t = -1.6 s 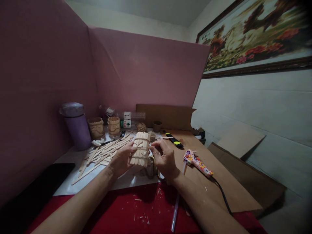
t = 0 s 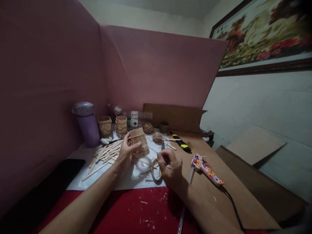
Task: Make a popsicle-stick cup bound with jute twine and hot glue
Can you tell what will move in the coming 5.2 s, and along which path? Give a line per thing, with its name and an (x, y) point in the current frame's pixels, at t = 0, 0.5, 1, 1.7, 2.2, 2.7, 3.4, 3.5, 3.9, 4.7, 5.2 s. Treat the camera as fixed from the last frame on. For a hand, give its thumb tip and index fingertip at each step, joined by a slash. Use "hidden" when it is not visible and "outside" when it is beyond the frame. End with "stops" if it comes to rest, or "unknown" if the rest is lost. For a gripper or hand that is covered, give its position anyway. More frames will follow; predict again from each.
popsicle-stick cup bound with twine: (139, 142) (143, 139) (144, 139) (145, 144) (147, 144) stops
left hand: (143, 143)/(136, 132) (149, 146)/(139, 130) (150, 148)/(140, 130) (147, 148)/(146, 140) (149, 149)/(147, 141) (149, 149)/(150, 140) (150, 149)/(151, 142) (150, 149)/(151, 141) (149, 147)/(151, 142) (148, 145)/(150, 143) (143, 140)/(149, 142)
right hand: (159, 154)/(159, 158) (159, 153)/(159, 156) (159, 152)/(160, 155) (160, 152)/(160, 156) (158, 154)/(157, 157) (157, 154)/(157, 157) (157, 154)/(157, 158) (157, 154)/(157, 158) (158, 154)/(157, 158) (158, 151)/(157, 153) (162, 149)/(159, 151)

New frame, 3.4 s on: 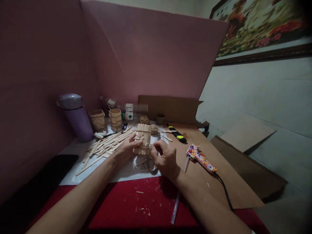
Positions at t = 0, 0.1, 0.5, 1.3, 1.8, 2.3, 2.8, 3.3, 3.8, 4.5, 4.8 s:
popsicle-stick cup bound with twine: (142, 139) (142, 139) (142, 139) (143, 138) (142, 137) (144, 138) (145, 139) (146, 141) (146, 142) (145, 143) (137, 135)
left hand: (144, 142)/(145, 134) (144, 142)/(145, 134) (143, 140)/(145, 134) (142, 138)/(145, 135) (137, 133)/(144, 134) (138, 133)/(144, 135) (141, 137)/(147, 137) (143, 140)/(148, 138) (144, 140)/(148, 138) (145, 144)/(148, 136) (137, 137)/(139, 132)
right hand: (152, 146)/(152, 150) (152, 146)/(152, 150) (153, 147)/(152, 150) (152, 143)/(152, 145) (157, 141)/(154, 143) (156, 141)/(154, 143) (155, 142)/(153, 144) (158, 141)/(153, 143) (158, 139)/(154, 142) (153, 142)/(152, 142) (154, 141)/(154, 140)

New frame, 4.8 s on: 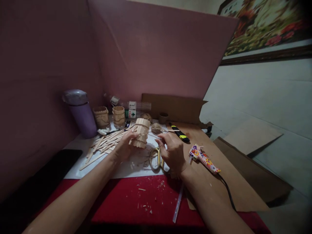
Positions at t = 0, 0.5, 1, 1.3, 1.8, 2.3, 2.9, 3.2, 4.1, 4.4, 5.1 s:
left hand: (140, 134)/(142, 130) (142, 135)/(144, 131) (142, 135)/(144, 131) (141, 135)/(143, 131) (139, 134)/(143, 132) (138, 134)/(144, 130) (134, 132)/(142, 131) (135, 133)/(142, 131) (146, 137)/(146, 130) (147, 139)/(145, 128) (151, 141)/(145, 127)
right hand: (157, 139)/(157, 139) (155, 144)/(153, 145) (151, 148)/(148, 147) (150, 149)/(146, 148) (150, 150)/(146, 150) (152, 151)/(145, 144) (153, 148)/(147, 142) (151, 147)/(147, 144) (156, 142)/(153, 140) (155, 142)/(155, 136) (158, 138)/(156, 139)

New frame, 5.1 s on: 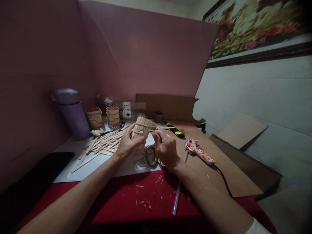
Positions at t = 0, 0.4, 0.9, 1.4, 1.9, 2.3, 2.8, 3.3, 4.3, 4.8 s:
popsicle-stick cup bound with twine: (141, 132) (141, 132) (140, 133) (139, 133) (141, 136) (141, 137) (141, 138) (142, 139) (141, 143) (141, 144)
left hand: (146, 137)/(140, 124) (146, 135)/(138, 125) (144, 135)/(143, 128) (139, 130)/(143, 131) (143, 134)/(146, 132) (144, 135)/(145, 132) (144, 136)/(145, 133) (145, 138)/(147, 131) (144, 135)/(146, 137) (145, 135)/(145, 136)
right hand: (153, 133)/(151, 136) (158, 131)/(154, 135) (158, 131)/(154, 130) (152, 134)/(150, 138) (153, 136)/(153, 143) (154, 135)/(154, 141) (154, 136)/(154, 142) (154, 136)/(154, 143) (151, 141)/(151, 147) (150, 145)/(151, 150)

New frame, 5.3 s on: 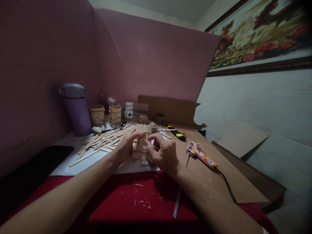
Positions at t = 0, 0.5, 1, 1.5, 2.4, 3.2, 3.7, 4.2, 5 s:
popsicle-stick cup bound with twine: (141, 141) (142, 141) (136, 136) (137, 137) (139, 139) (140, 140) (140, 139) (140, 139) (143, 142)
left hand: (147, 132)/(145, 131) (148, 133)/(146, 131) (139, 128)/(139, 128) (140, 128)/(140, 128) (142, 131)/(143, 129) (144, 132)/(145, 129) (144, 132)/(145, 128) (144, 131)/(145, 128) (147, 134)/(147, 130)
right hand: (147, 141)/(147, 142) (149, 142)/(144, 137) (150, 138)/(148, 139) (151, 140)/(147, 140) (153, 138)/(146, 137) stops

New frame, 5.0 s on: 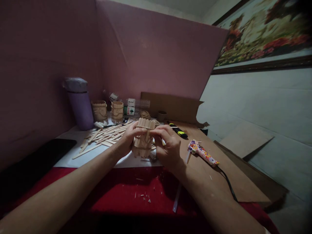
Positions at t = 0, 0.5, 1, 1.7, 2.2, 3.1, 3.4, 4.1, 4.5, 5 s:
popsicle-stick cup bound with twine: (144, 137) (144, 138) (142, 134) hidden hidden (137, 128) (137, 127) stops

